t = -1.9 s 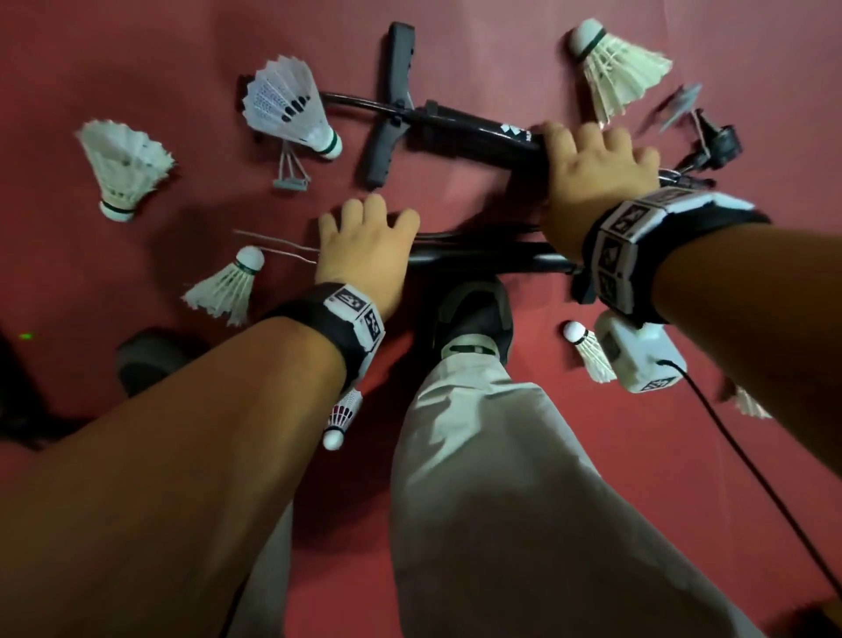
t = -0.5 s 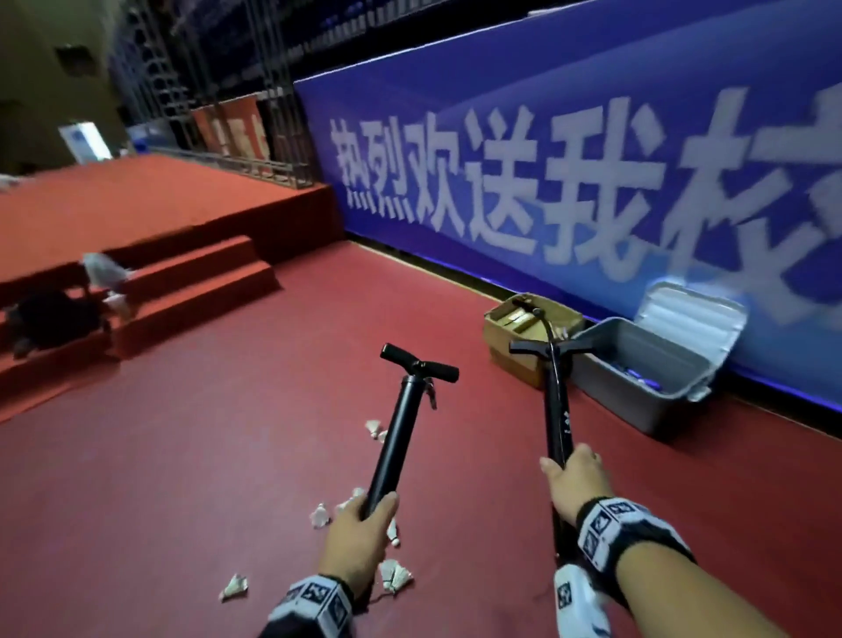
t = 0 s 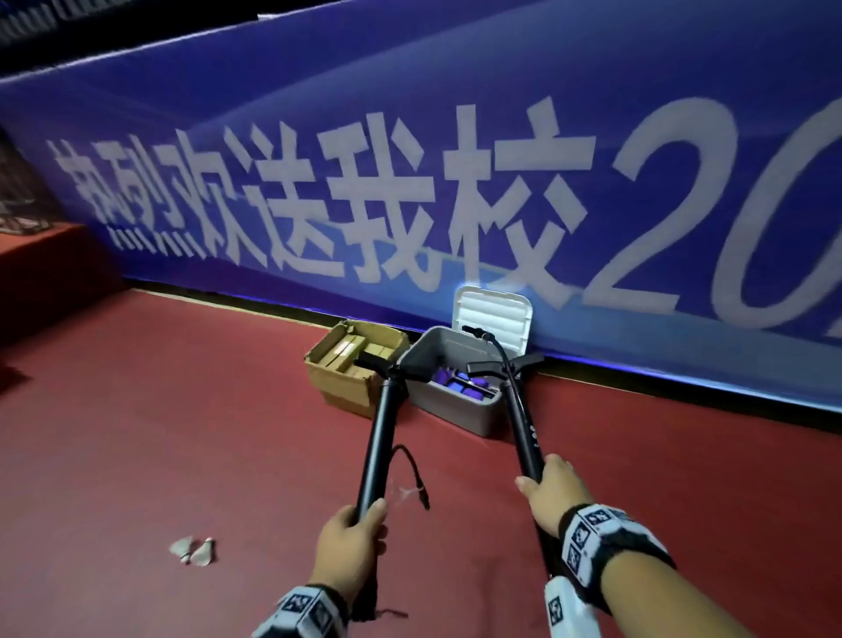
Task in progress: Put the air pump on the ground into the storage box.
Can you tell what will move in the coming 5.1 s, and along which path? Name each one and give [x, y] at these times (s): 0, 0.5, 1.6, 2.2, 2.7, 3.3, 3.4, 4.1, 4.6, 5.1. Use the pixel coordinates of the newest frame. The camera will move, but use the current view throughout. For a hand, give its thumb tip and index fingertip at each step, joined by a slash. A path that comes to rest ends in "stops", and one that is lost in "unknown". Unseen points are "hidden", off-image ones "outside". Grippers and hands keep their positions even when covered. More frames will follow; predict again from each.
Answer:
black air pump with wire foot: [374, 480] [387, 391] [387, 295] [411, 277] [449, 344] [462, 335] [460, 336] [470, 369] [460, 390] [457, 389]
black air pump with T-handle: [531, 460] [541, 375] [454, 273] [458, 274] [461, 350] [459, 367] [460, 368] [462, 359] [464, 352] [464, 352]
left hand: [382, 507]/[383, 525] [390, 399]/[394, 416] [384, 300]/[380, 306] [406, 279]/[406, 280] [431, 344]/[432, 343] [443, 337]/[441, 335] [445, 338]/[444, 334] [454, 368]/[457, 363] [453, 383]/[455, 384] [454, 380]/[458, 380]
right hand: [517, 475]/[539, 471] [540, 397]/[556, 398] [464, 289]/[467, 294] [474, 291]/[477, 296] [471, 371]/[474, 373] [465, 382]/[466, 381] [465, 384]/[471, 377] [482, 376]/[486, 369] [475, 400]/[479, 397] [474, 401]/[476, 392]

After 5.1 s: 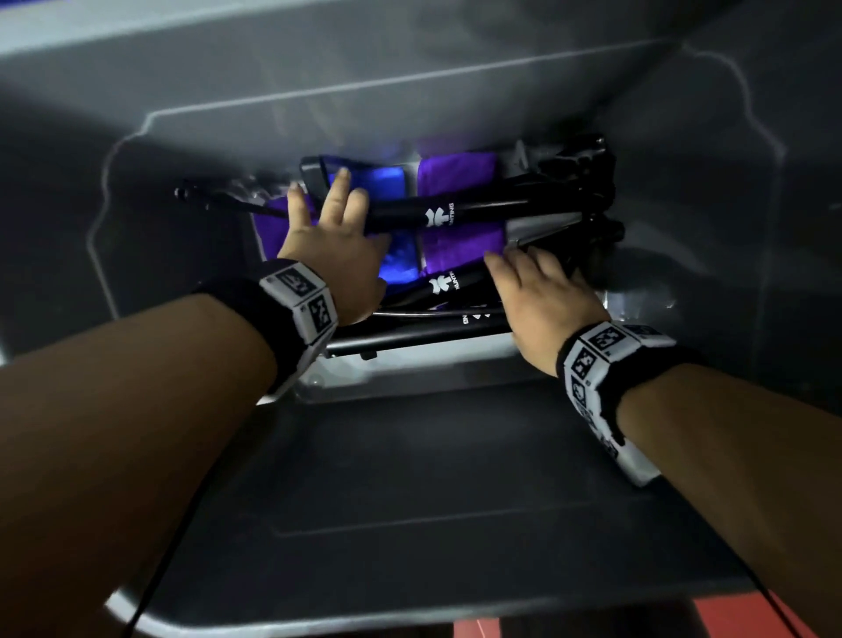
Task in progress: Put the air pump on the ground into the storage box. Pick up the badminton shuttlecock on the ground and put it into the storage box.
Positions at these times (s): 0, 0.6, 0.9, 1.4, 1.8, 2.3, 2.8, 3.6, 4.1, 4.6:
black air pump with wire foot: [441, 329] [441, 329] [441, 329] [448, 340] [462, 279] [434, 250] [430, 237] [430, 237] [430, 237] hidden
black air pump with T-handle: [467, 278] [467, 278] [467, 278] [467, 278] [467, 278] [467, 278] [445, 309] [453, 275] hidden hidden
black air pump with white logo: [467, 209] [449, 186] [445, 201] [445, 201] [445, 201] [445, 201] [445, 201] [445, 201] [445, 201] hidden
left hand: [385, 270]/[385, 233] [372, 269]/[367, 231] [388, 287]/[382, 266] [397, 294]/[378, 301] [401, 312]/[373, 280] [372, 309]/[369, 287] [383, 330]/[382, 305] [390, 363]/[384, 330] unknown
right hand: [526, 317]/[496, 252] [523, 327]/[498, 257] [539, 319]/[506, 279] [552, 320]/[510, 280] [570, 270]/[547, 239] [550, 263]/[535, 199] [491, 290]/[488, 288] [551, 345]/[534, 285] unknown

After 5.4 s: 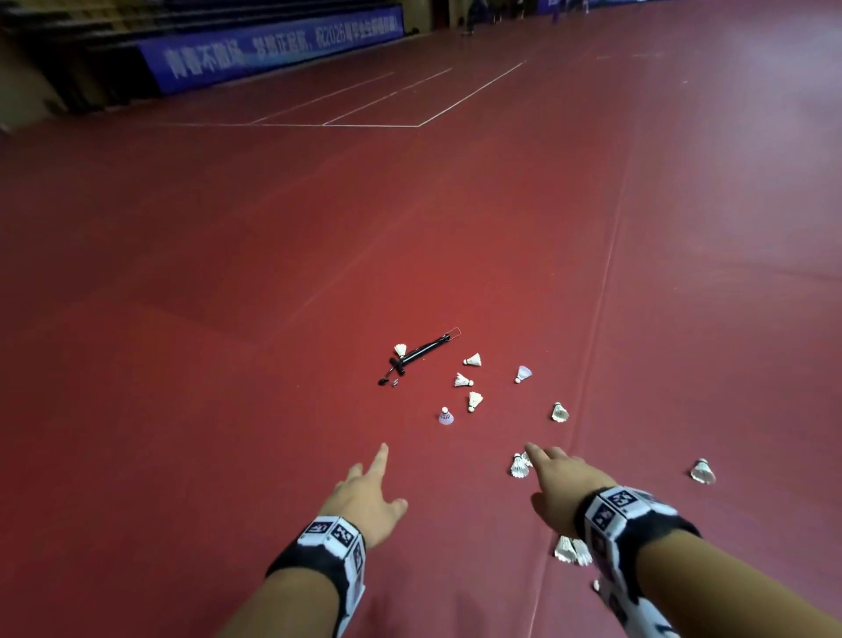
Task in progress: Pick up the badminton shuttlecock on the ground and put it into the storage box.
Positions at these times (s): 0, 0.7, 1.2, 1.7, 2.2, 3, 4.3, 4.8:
black air pump with hose: [424, 350] [424, 350] [424, 350] [424, 350] [424, 350] [459, 326] [257, 448] [247, 625]
white plastic shuttlecock: [446, 416] [446, 416] [446, 416] [446, 416] [446, 416] [475, 365] [173, 433] [93, 601]
left hand: [405, 495]/[383, 438] [355, 339]/[353, 314] [373, 277]/[369, 258] [418, 275]/[414, 267] [420, 359]/[415, 342] [447, 329]/[444, 325] [305, 402]/[311, 419] [297, 545]/[302, 564]
right hand: [540, 491]/[528, 438] [445, 339]/[448, 319] [465, 263]/[468, 252] [459, 281]/[463, 278] [436, 395]/[462, 393] [483, 355]/[484, 361] [144, 389]/[137, 410] [76, 539]/[49, 568]

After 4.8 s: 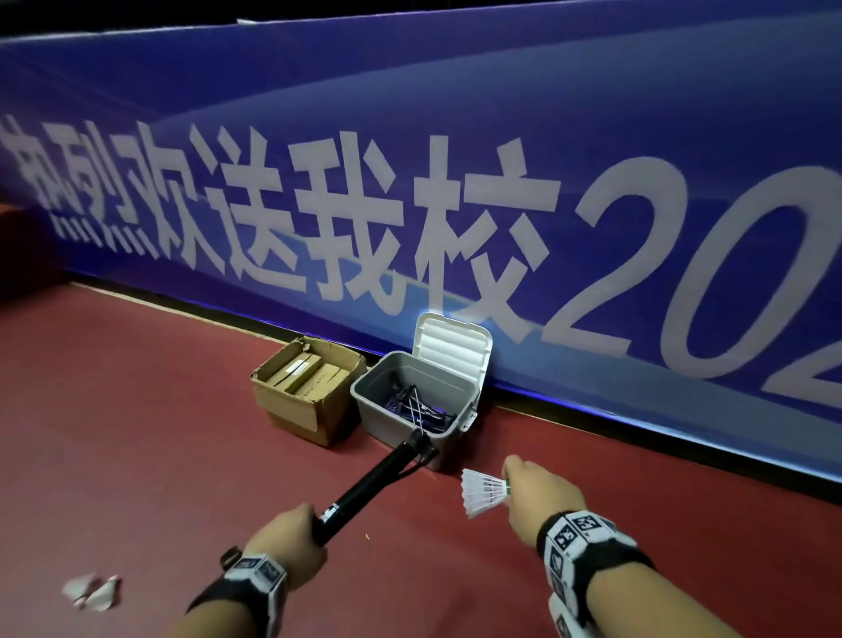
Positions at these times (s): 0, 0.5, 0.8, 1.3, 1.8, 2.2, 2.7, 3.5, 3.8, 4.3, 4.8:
black air pump with hose: [358, 497] [373, 390] [377, 365] [393, 335] [419, 345] [425, 409] [418, 425] [417, 429] [417, 429] hidden hidden
white plastic shuttlecock: [484, 492] [439, 381] [451, 356] [472, 328] [481, 348] [443, 402] [412, 432] [381, 413] [381, 413] hidden hidden
left hand: [319, 548]/[315, 535] [353, 392]/[339, 389] [364, 363]/[347, 365] [382, 326]/[370, 324] [410, 328]/[408, 323] [410, 389]/[416, 387] [400, 400]/[402, 396] [372, 325]/[364, 326] [341, 277]/[323, 272] [229, 391]/[190, 409] outside
right hand: [506, 501]/[504, 478] [442, 373]/[450, 368] [454, 339]/[461, 342] [481, 319]/[485, 318] [486, 336]/[487, 337] [439, 393]/[443, 392] [408, 420]/[411, 424] [426, 329]/[430, 336] [380, 265]/[379, 268] [261, 328]/[240, 323] [172, 601]/[121, 620]

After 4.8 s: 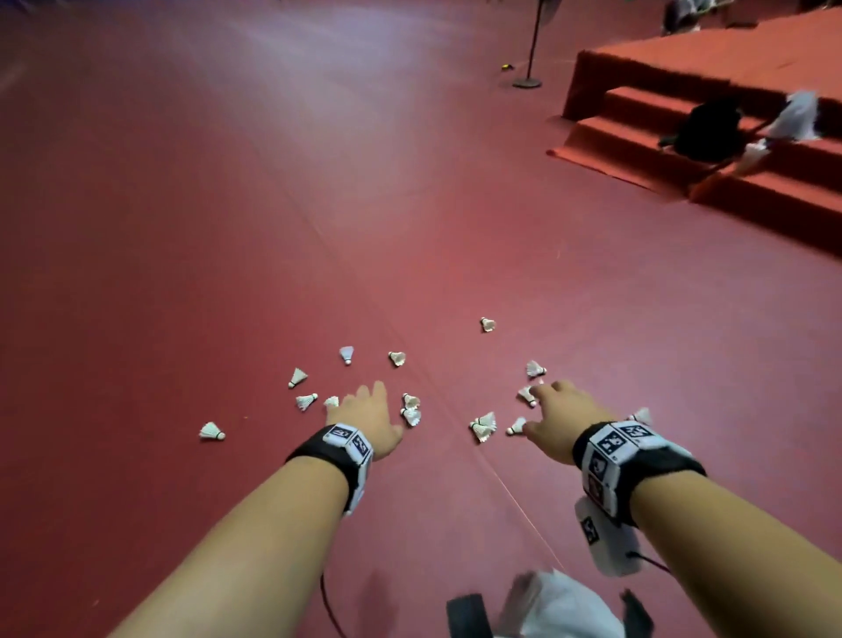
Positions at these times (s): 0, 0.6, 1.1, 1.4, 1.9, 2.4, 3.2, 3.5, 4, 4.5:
white feather shuttlecock: [397, 358] [397, 358] [397, 358] [397, 358] [397, 358] [402, 355] [487, 274] [530, 290] [632, 533] outside
white feather shuttlecock: [410, 401] [410, 401] [410, 401] [410, 401] [410, 401] [411, 394] [502, 289] [526, 337] outside outside
left hand: [402, 425]/[378, 396] [398, 327]/[383, 305] [392, 286]/[380, 270] [380, 260]/[374, 251] [390, 341]/[394, 341] [400, 363]/[400, 350] [485, 267]/[495, 264] [528, 282]/[525, 277] [648, 528]/[657, 531] outside
right hand: [523, 421]/[530, 393] [489, 318]/[489, 307] [452, 277]/[452, 270] [436, 257]/[439, 257] [420, 363]/[423, 370] [413, 389]/[411, 394] [497, 288]/[508, 290] [505, 322]/[528, 337] outside outside

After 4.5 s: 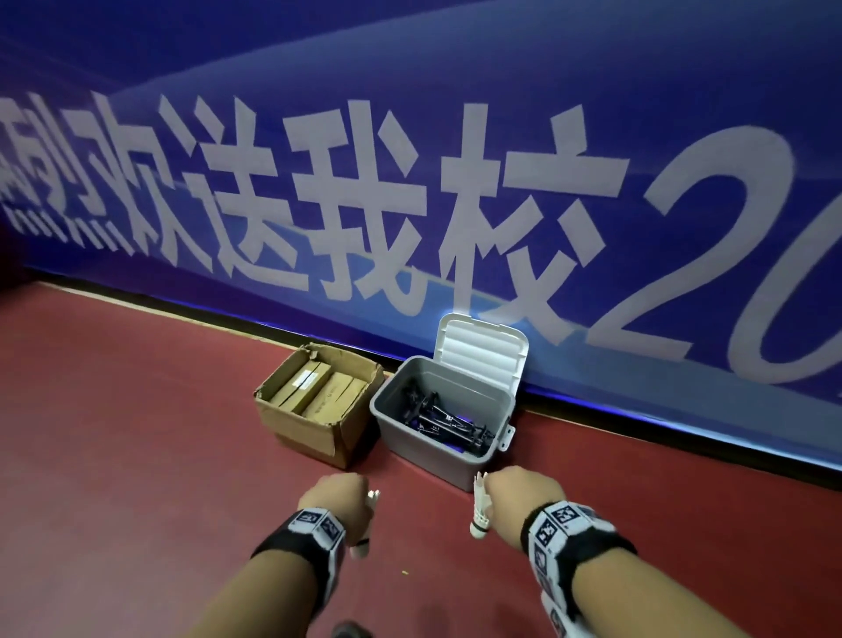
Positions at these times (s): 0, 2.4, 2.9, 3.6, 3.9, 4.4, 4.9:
white feather shuttlecock: [367, 520] [407, 404] [404, 400] stops
white feather shuttlecock: [482, 506] [414, 443] [407, 434] [409, 443] [406, 438] [405, 432] [400, 426]
left hand: [369, 507]/[358, 510] [405, 402]/[403, 407] [398, 402]/[399, 404] stops
right hand: [486, 525]/[492, 508] [419, 445]/[420, 449] [414, 434]/[413, 436] [421, 439]/[417, 444] [415, 437]/[415, 440] [405, 431]/[408, 432] [403, 425]/[408, 426]

